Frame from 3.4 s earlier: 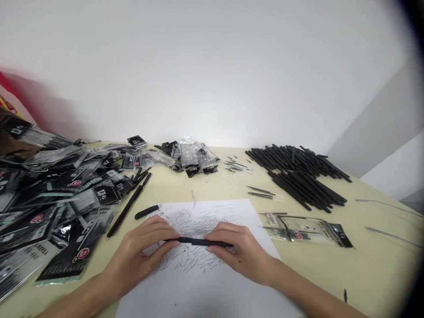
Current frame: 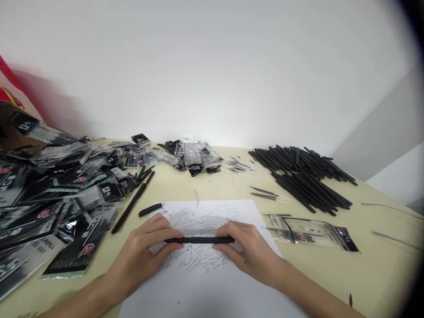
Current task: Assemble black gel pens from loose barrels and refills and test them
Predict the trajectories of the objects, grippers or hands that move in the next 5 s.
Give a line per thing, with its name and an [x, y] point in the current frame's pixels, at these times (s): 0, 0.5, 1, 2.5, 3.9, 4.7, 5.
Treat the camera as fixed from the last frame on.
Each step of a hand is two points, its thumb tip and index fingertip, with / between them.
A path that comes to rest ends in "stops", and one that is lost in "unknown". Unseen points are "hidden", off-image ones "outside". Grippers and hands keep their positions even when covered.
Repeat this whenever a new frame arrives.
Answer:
black gel pen: [199, 240] [199, 241] [200, 244] [201, 240] [199, 245] [208, 247] [223, 240]
left hand: [179, 241]/[185, 238] [180, 241]/[186, 238] [180, 242]/[186, 241] [179, 244]/[191, 237] [176, 240]/[186, 242] [183, 244]/[190, 236] [174, 234]/[176, 207]
right hand: [217, 248]/[219, 243] [216, 245]/[219, 249] [215, 245]/[218, 248] [216, 247]/[215, 245] [215, 254]/[214, 252] [212, 257]/[203, 249] [227, 240]/[220, 242]

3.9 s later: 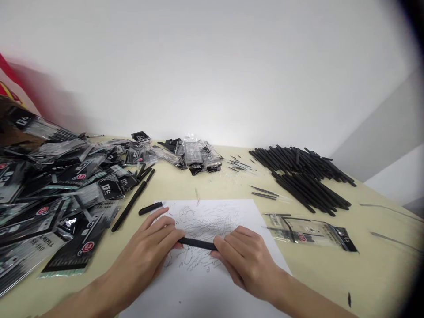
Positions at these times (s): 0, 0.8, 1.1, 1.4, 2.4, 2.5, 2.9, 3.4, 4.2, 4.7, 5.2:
black gel pen: [201, 244] [209, 246] [225, 239] [227, 253] [233, 248] [233, 238] [217, 224] [210, 234] [200, 243] [202, 241] [204, 250]
black pen cap: [150, 208] [150, 208] [154, 207] [157, 207] [155, 212] [155, 213] [167, 223] [172, 235] [168, 233] [172, 233] [175, 243]
left hand: [178, 239]/[188, 241] [184, 242]/[192, 234] [175, 232]/[177, 205] [161, 216]/[164, 201] [158, 215]/[163, 207] [157, 214]/[162, 207] [167, 222]/[181, 214] [170, 235]/[188, 225] [175, 239]/[182, 227] [174, 237]/[181, 233] [175, 245]/[185, 241]
right hand: [217, 253]/[215, 251] [215, 256]/[205, 248] [228, 240]/[222, 241] [228, 251]/[224, 257] [233, 249]/[228, 252] [235, 241]/[227, 239] [232, 227]/[221, 223] [224, 236]/[214, 232] [213, 255]/[200, 251] [215, 252]/[199, 246] [216, 257]/[224, 280]

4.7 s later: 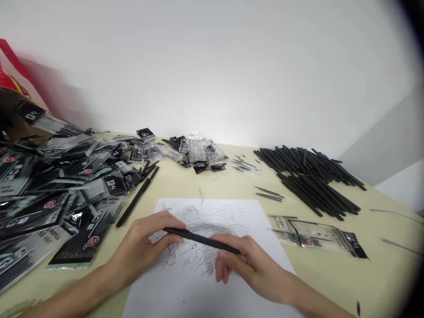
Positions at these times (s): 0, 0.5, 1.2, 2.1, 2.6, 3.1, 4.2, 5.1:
black gel pen: [207, 241] [209, 250] [208, 241] [305, 190] hidden hidden hidden hidden
black pen cap: [176, 231] [180, 242] [181, 237] hidden hidden hidden hidden hidden
black pen barrel: [129, 210] [129, 210] [129, 210] [132, 206] [128, 207] [180, 247] [215, 241] [252, 213]
black pen cap: [153, 173] [153, 173] [153, 173] [153, 174] [148, 188] [189, 195] [179, 246] [175, 223]
black pen tip section: [144, 185] [144, 185] [144, 185] [145, 186] [140, 196] [186, 217] [191, 245] [223, 214]
left hand: [178, 235]/[185, 232] [179, 244]/[190, 240] [171, 243]/[188, 231] [138, 194]/[135, 182] [140, 197]/[145, 196] [184, 224]/[191, 210] [189, 235]/[166, 261] [176, 214]/[170, 233]
right hand: [220, 253]/[203, 246] [220, 258]/[228, 282] [225, 249]/[213, 241] [312, 197]/[311, 196] [302, 194]/[300, 191] [227, 232]/[216, 220] [226, 239]/[223, 238] [267, 211]/[255, 207]

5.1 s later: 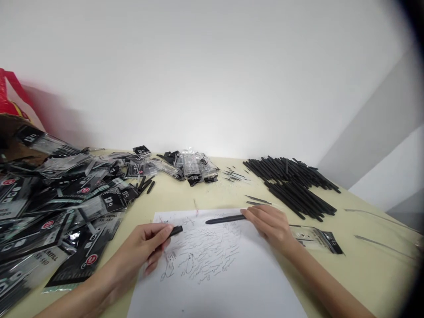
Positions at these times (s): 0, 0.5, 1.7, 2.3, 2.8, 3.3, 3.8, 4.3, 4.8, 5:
black pen barrel: [240, 217] [223, 224] [213, 237] [212, 235] [212, 236] [212, 235] [213, 239] [213, 243] [216, 234] [221, 226]
black pen cap: [174, 231] [154, 210] [155, 204] stops
black pen tip section: [216, 221] [200, 219] [184, 238] [183, 235] [182, 235] [181, 234] [183, 240] [183, 244] [183, 239] [184, 237]
left hand: [174, 224]/[169, 243] [160, 214]/[163, 207] [183, 241]/[184, 242] [180, 238]/[182, 238] [180, 238]/[182, 239] [178, 237]/[180, 238] [181, 238]/[181, 244] [182, 238]/[174, 256] [177, 233]/[172, 252] [178, 233]/[177, 244]
right hand: [254, 216]/[243, 213] [232, 228]/[223, 226] [220, 240]/[220, 242] [223, 234]/[227, 245] [224, 232]/[222, 245] [224, 234]/[220, 234] [222, 241]/[220, 242] [224, 245]/[225, 249] [228, 237]/[226, 241] [230, 230]/[227, 228]

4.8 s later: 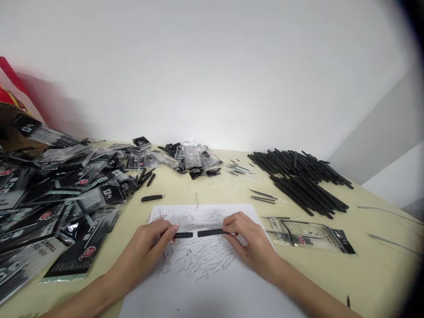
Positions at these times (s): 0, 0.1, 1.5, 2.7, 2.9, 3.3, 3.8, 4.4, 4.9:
black pen barrel: [216, 231] [222, 222] [266, 196] [211, 262] [226, 235] [236, 214] [240, 210] [227, 222] [215, 240]
black pen tip section: [181, 235] [182, 233] [177, 228] [179, 223] stops
thin pen refill: [263, 200] [263, 200] [263, 200] [195, 247] [190, 238] [183, 225] [181, 222] [186, 231] [189, 241]
left hand: [175, 228]/[170, 247] [176, 228]/[175, 238] [167, 245]/[176, 222] [187, 250]/[194, 247] [179, 241]/[186, 239] [170, 231]/[174, 229] [169, 228]/[173, 227] [174, 234]/[179, 234] [182, 242]/[188, 242]
right hand: [229, 234]/[227, 238] [232, 226]/[229, 224] [268, 200]/[267, 202] [219, 243]/[212, 246] [224, 237]/[223, 223] [239, 216]/[236, 212] [244, 212]/[240, 208] [232, 226]/[227, 220] [219, 247]/[212, 241]

